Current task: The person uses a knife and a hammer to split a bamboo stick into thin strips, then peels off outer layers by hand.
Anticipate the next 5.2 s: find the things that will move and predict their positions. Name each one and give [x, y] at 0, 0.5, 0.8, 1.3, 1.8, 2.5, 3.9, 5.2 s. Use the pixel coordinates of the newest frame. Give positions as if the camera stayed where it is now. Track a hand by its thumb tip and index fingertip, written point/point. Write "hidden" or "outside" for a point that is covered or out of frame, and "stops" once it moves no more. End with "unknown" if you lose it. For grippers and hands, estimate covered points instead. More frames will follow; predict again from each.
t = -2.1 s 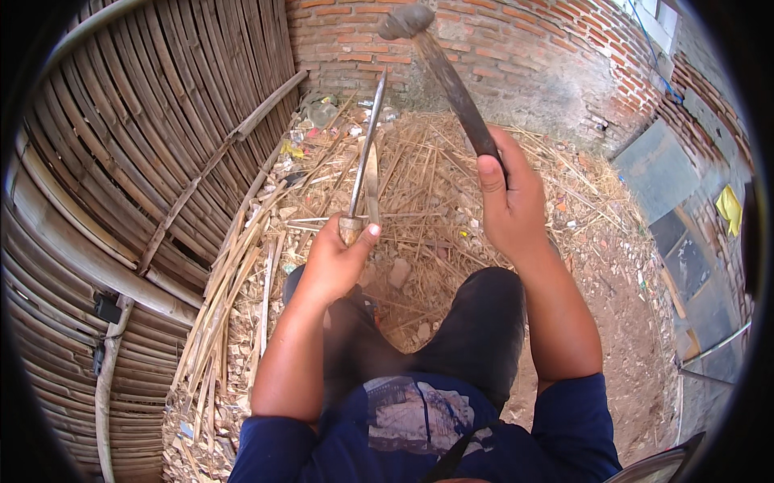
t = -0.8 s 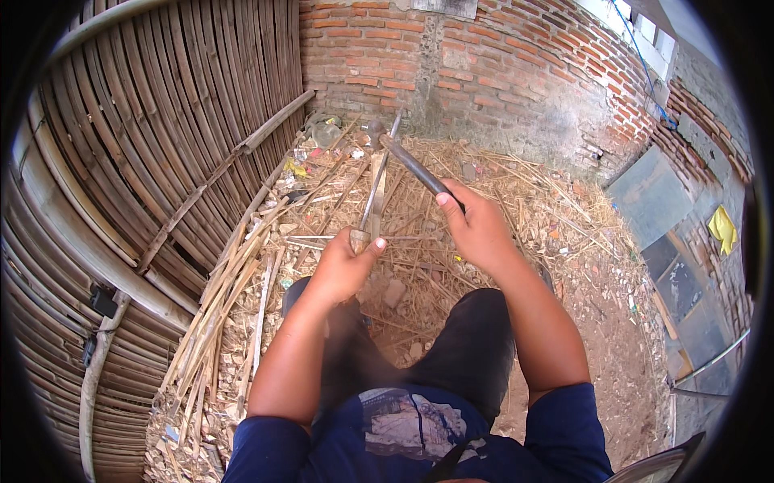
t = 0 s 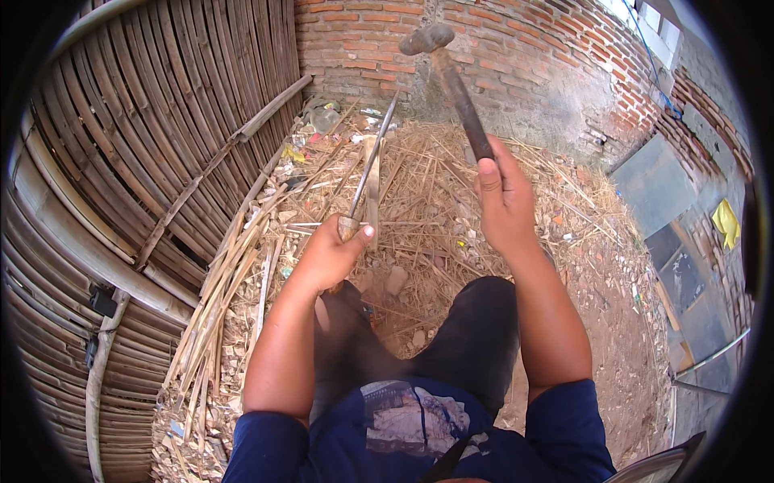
hammer with dark wooden handle: [460, 94] [458, 113] [412, 156] [437, 137] [418, 165] [416, 176] [426, 174] [466, 134]
long knife with wooden handle: [366, 169] [360, 172] [359, 180] [362, 179] [355, 186] [363, 191] stops
left hand: [372, 231]/[353, 227] [363, 231]/[348, 226] [364, 232]/[347, 233] [362, 235]/[348, 237] [348, 233]/[323, 234] [349, 233]/[322, 230] [353, 234]/[329, 232] [351, 235]/[328, 234]
right hand: [481, 160]/[477, 137] [480, 170]/[473, 158] [434, 191]/[437, 181] [454, 181]/[454, 165] [437, 197]/[438, 191] [432, 210]/[436, 206] [437, 210]/[436, 206] [463, 186]/[448, 182]

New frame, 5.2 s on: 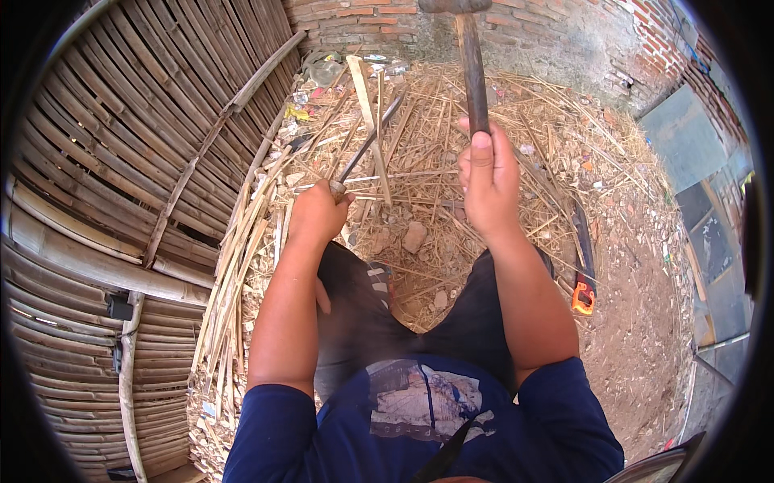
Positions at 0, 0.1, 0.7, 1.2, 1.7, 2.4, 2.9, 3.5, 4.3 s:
hammer with dark wooden handle: [473, 70] [449, 100] [449, 79] [409, 205] [494, 80] [462, 93] [484, 63] [471, 70] [433, 99]
long knife with wooden handle: [362, 150] [367, 147] [367, 146] [356, 145] [369, 131] [396, 117] [380, 123] stops
bamboo stick: [370, 130] [376, 127] [375, 126] [365, 125] [381, 116] [403, 106] [391, 107] stops
left hand: [352, 198]/[327, 200] [357, 196]/[332, 197] [355, 194]/[332, 196] [349, 193]/[326, 194] [352, 172]/[330, 170] [372, 162]/[352, 163] [361, 164]/[342, 165] [358, 164]/[339, 166] [363, 166]/[345, 164]
right hand: [473, 137]/[456, 132] [448, 157]/[443, 154] [464, 141]/[453, 133] [427, 214]/[428, 222] [493, 117]/[496, 104] [467, 141]/[462, 113] [484, 117]/[484, 82] [475, 116]/[477, 87] [446, 136]/[443, 107]

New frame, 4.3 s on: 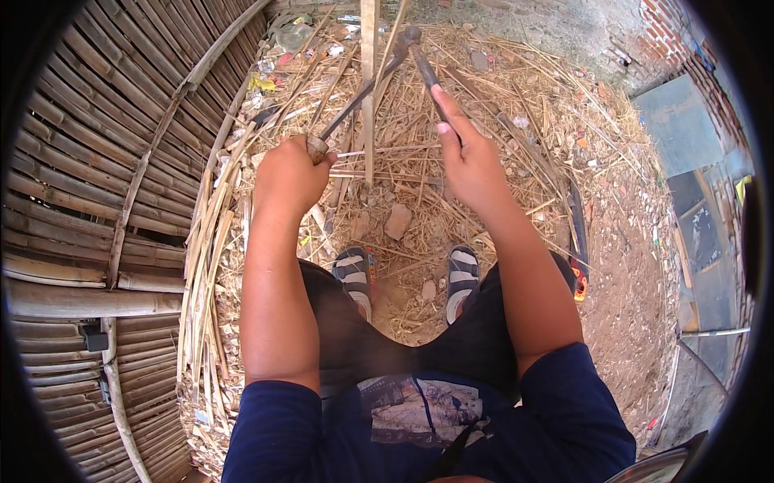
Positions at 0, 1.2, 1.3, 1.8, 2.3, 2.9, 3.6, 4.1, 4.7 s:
hammer with dark wooden handle: [427, 72] [413, 45] [394, 76] [399, 79] [412, 81] [400, 97] [395, 82] [469, 42] [441, 43]
long knife with wooden handle: [352, 106] [335, 108] [337, 111] [340, 108] [342, 109] [329, 103] [327, 103] [334, 111] [338, 114]
bamboo stick: [368, 82] [350, 90] [356, 88] [357, 87] [360, 89] [343, 91] [340, 91] [348, 92] [352, 92]
left hand: [332, 159]/[310, 156] [317, 164]/[292, 163] [319, 162]/[294, 162] [322, 163]/[297, 163] [321, 163]/[295, 161] [317, 161]/[293, 158] [314, 163]/[289, 163] [316, 166]/[294, 166] [319, 169]/[294, 170]
right hand: [444, 123]/[441, 84] [435, 100]/[431, 57] [411, 130]/[405, 98] [431, 121]/[427, 82] [445, 123]/[440, 84] [424, 141]/[416, 111] [416, 128]/[409, 97] [467, 93]/[454, 61] [443, 107]/[435, 65]

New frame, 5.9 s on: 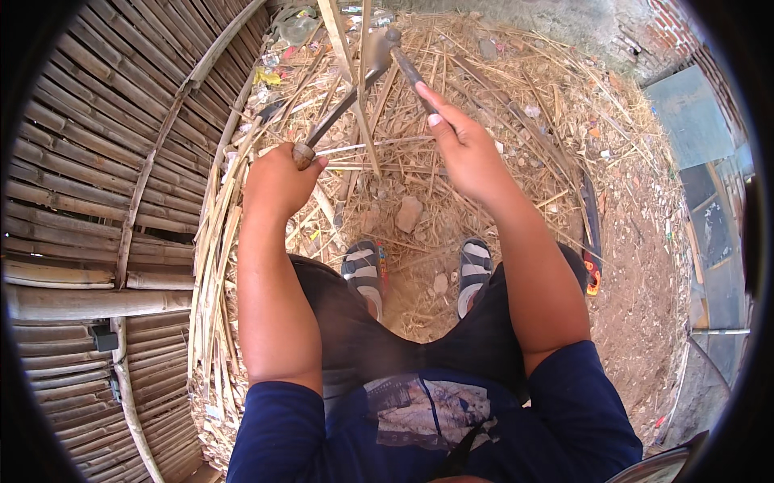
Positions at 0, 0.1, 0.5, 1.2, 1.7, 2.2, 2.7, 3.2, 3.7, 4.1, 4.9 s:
hammer with dark wooden handle: [410, 74] [415, 66] [408, 82] [403, 82] [402, 92] [452, 55] [401, 136] [397, 113] [449, 45] [414, 97] [414, 72]
long knife with wooden handle: [339, 111] [339, 112] [337, 113] [339, 116] [340, 116] [346, 115] [340, 117] [351, 125] [354, 120] [348, 119] [354, 122]
bamboo stick: [353, 82] [354, 82] [351, 86] [355, 85] [351, 87] [360, 90] [352, 87] [366, 91] stops
left hand: [323, 160]/[296, 162] [324, 162]/[297, 164] [326, 162]/[298, 164] [326, 164]/[300, 165] [326, 165]/[299, 167] [330, 167]/[303, 169] [328, 167]/[305, 169] [337, 170]/[311, 171] stops
right hand: [435, 115]/[423, 82] [443, 110]/[431, 76] [433, 123]/[421, 90] [421, 127]/[416, 94] [422, 132]/[420, 99] [453, 113]/[448, 72] [421, 158]/[416, 140] [423, 136]/[413, 103] [450, 115]/[445, 74] [429, 133]/[428, 102] [428, 125]/[424, 90]

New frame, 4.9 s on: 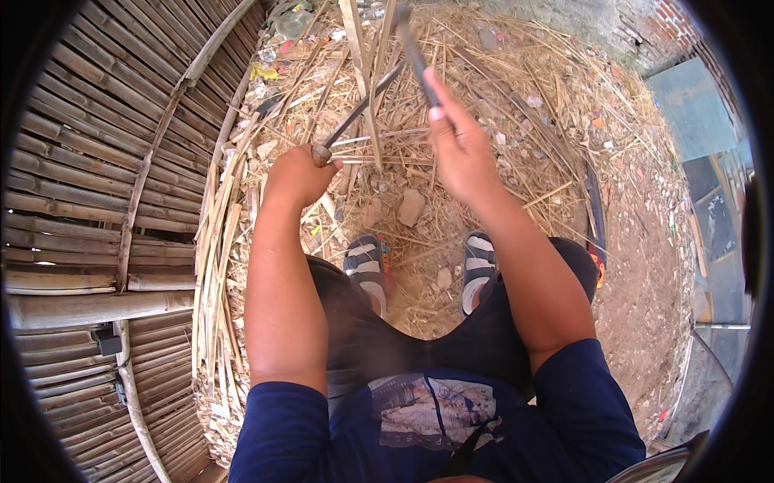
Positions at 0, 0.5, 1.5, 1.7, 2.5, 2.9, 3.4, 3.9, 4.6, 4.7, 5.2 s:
hammer with dark wooden handle: [416, 60] [408, 85] [434, 45] [406, 97] [395, 111] [414, 70] [397, 109] [411, 106] [404, 114] [397, 111] [400, 117]
right hand: [432, 116]/[427, 80] [424, 123]/[421, 90] [444, 99]/[464, 65] [420, 133]/[426, 131] [415, 135]/[425, 144] [426, 110]/[426, 127] [412, 138]/[423, 149] [428, 135]/[435, 148] [420, 141]/[427, 153] [416, 139]/[422, 151] [421, 138]/[431, 152]

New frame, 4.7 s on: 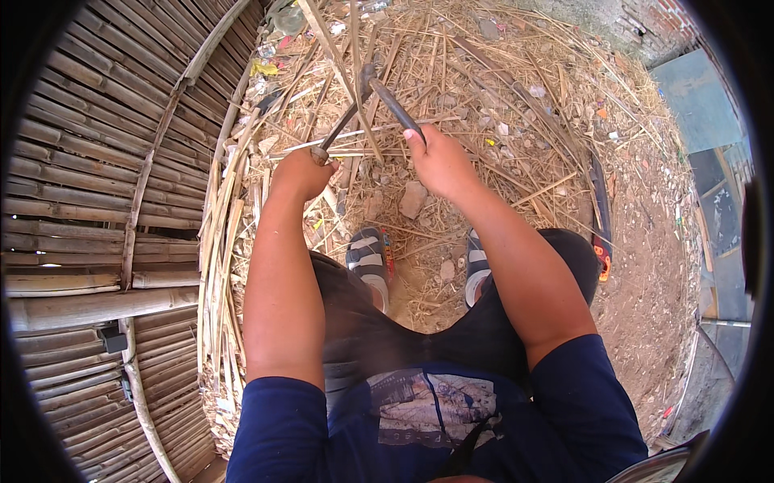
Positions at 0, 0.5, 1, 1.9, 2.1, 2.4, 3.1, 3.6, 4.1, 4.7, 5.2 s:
hammer with dark wooden handle: [392, 104] [395, 110] [439, 39] [403, 107] [408, 66] [398, 118] [434, 62] [436, 53] [388, 91] [395, 82] [383, 110]
long knife with wooden handle: [345, 120] [352, 121] [357, 118] [356, 125] [359, 121] [360, 125] [348, 127] [342, 124] [346, 123] [350, 126] [345, 132]
right hand: [411, 131]/[419, 144] [416, 131]/[428, 144] [436, 90]/[435, 105] [416, 133]/[423, 147] [421, 108]/[422, 124] [413, 139]/[423, 147] [444, 95]/[439, 123] [431, 97]/[429, 111] [401, 121]/[408, 136] [405, 111]/[412, 129] [397, 134]/[409, 149]

